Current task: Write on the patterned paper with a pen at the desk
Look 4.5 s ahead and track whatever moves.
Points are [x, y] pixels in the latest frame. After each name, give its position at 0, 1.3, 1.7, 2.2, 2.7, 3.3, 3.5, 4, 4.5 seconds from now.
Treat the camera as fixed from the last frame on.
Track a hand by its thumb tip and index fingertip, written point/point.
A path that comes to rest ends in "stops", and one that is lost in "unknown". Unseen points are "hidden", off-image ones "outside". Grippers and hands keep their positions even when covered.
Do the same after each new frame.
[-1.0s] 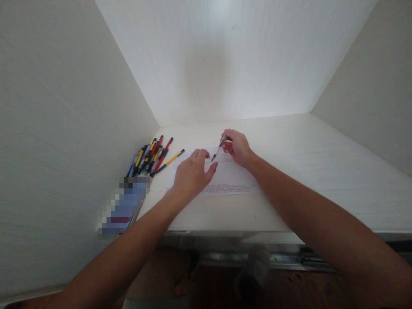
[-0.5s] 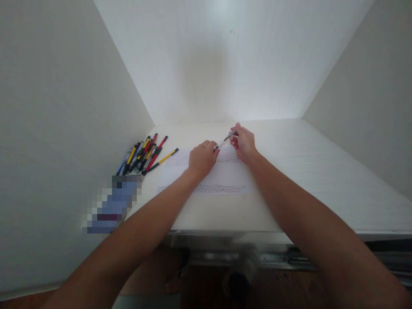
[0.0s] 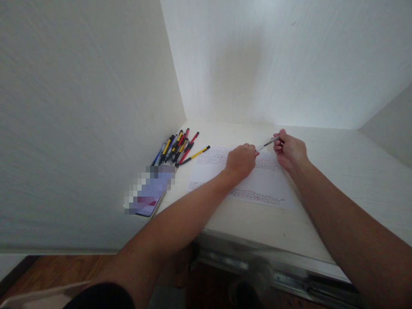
clear pen barrel with black end: [263, 147] [235, 138] [233, 139] [233, 138] [236, 141] [243, 159] stops
thin black ink refill: [272, 141] [252, 143] [251, 144] [253, 145] [260, 148] [263, 153] [263, 151] [256, 147] [252, 147]
left hand: [258, 152]/[252, 154] [241, 135]/[236, 132] [237, 135]/[233, 133] [238, 134]/[236, 133] [230, 132]/[229, 128] [232, 143]/[232, 138] [244, 144]/[241, 138] [245, 141]/[245, 146] [238, 140]/[239, 145]
right hand: [280, 129]/[279, 134] [258, 145]/[258, 145] [252, 147]/[255, 146] [250, 147]/[252, 151] [257, 152]/[258, 152] [261, 156]/[259, 154] [260, 154]/[258, 153] [263, 152]/[261, 150] [263, 152]/[260, 151]

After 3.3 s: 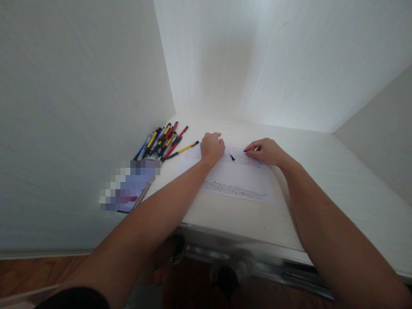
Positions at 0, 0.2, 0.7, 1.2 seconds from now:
thin black ink refill: [249, 150] [249, 149] [243, 145] [239, 144]
left hand: [220, 139]/[221, 135] [232, 141]/[230, 135] [233, 139]/[233, 143] [226, 136]/[227, 141]

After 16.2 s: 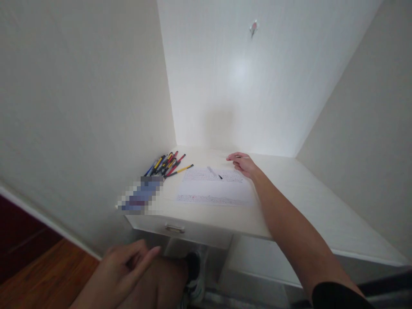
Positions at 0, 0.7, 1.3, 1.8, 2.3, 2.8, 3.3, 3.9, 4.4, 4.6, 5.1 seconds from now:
thin black ink refill: hidden [219, 160] [218, 164] [215, 166] [223, 160] [217, 167] [215, 169] [216, 172] stops
right hand: [228, 160]/[230, 160] [217, 160]/[220, 166] [219, 153]/[225, 167] [219, 156]/[218, 168] [221, 157]/[218, 164] [213, 167]/[212, 176] [217, 163]/[215, 162] [217, 164]/[216, 157] [215, 165]/[214, 159] [214, 168]/[214, 158] [217, 164]/[219, 153]

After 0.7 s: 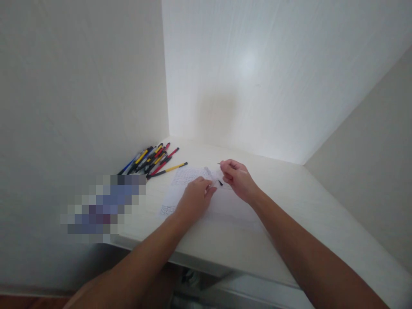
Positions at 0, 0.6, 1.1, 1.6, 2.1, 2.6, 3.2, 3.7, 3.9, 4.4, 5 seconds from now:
thin black ink refill: [223, 164] [222, 169] [217, 171] [228, 164] [219, 172] [216, 174] [217, 179] stops
left hand: [212, 188]/[212, 191] [215, 191]/[213, 200] [218, 191]/[218, 195] [213, 186]/[211, 192] [217, 187]/[215, 195] [216, 185]/[220, 190] [217, 187]/[221, 193] [216, 186]/[219, 194] stops
right hand: [220, 164]/[223, 172] [225, 156]/[229, 173] [224, 159]/[220, 174] [226, 159]/[219, 168] [214, 172]/[211, 183] [219, 167]/[217, 164] [219, 168]/[217, 158] [216, 171]/[215, 160] [215, 174]/[215, 158] [220, 168]/[222, 152] [217, 171]/[219, 156]

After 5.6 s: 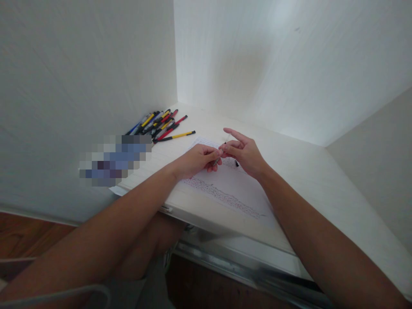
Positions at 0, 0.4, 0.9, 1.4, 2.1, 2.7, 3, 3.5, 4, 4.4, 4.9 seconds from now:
clear pen barrel with black end: [234, 161] [234, 161] [234, 161] [234, 161] [234, 161] [226, 151] [228, 150] [230, 149] [226, 147] [228, 142] [233, 139]
thin black ink refill: [221, 151] [221, 151] [226, 146] [225, 145] [216, 144] [213, 145] [212, 141] [223, 130] [222, 135] [223, 133] [222, 129]
translucent pen grip section: [218, 158] [217, 159] [223, 152] [222, 152] [216, 149] [213, 149] [211, 147] [214, 143] [217, 140] [218, 138] [219, 134]
left hand: [223, 152]/[219, 165] [222, 151]/[222, 163] [222, 159]/[224, 151] [224, 160]/[224, 148] [221, 155]/[218, 141] [219, 153]/[210, 134] [219, 145]/[219, 144] [225, 145]/[224, 138] [219, 149]/[221, 145] [225, 145]/[223, 143] [232, 130]/[224, 141]
right hand: [222, 147]/[222, 129] [222, 149]/[223, 128] [227, 143]/[231, 124] [225, 146]/[230, 122] [233, 156]/[232, 150] [236, 159]/[234, 161] [237, 156]/[235, 160] [235, 156]/[233, 159] [239, 152]/[237, 155] [239, 142]/[240, 138] [239, 137]/[239, 137]

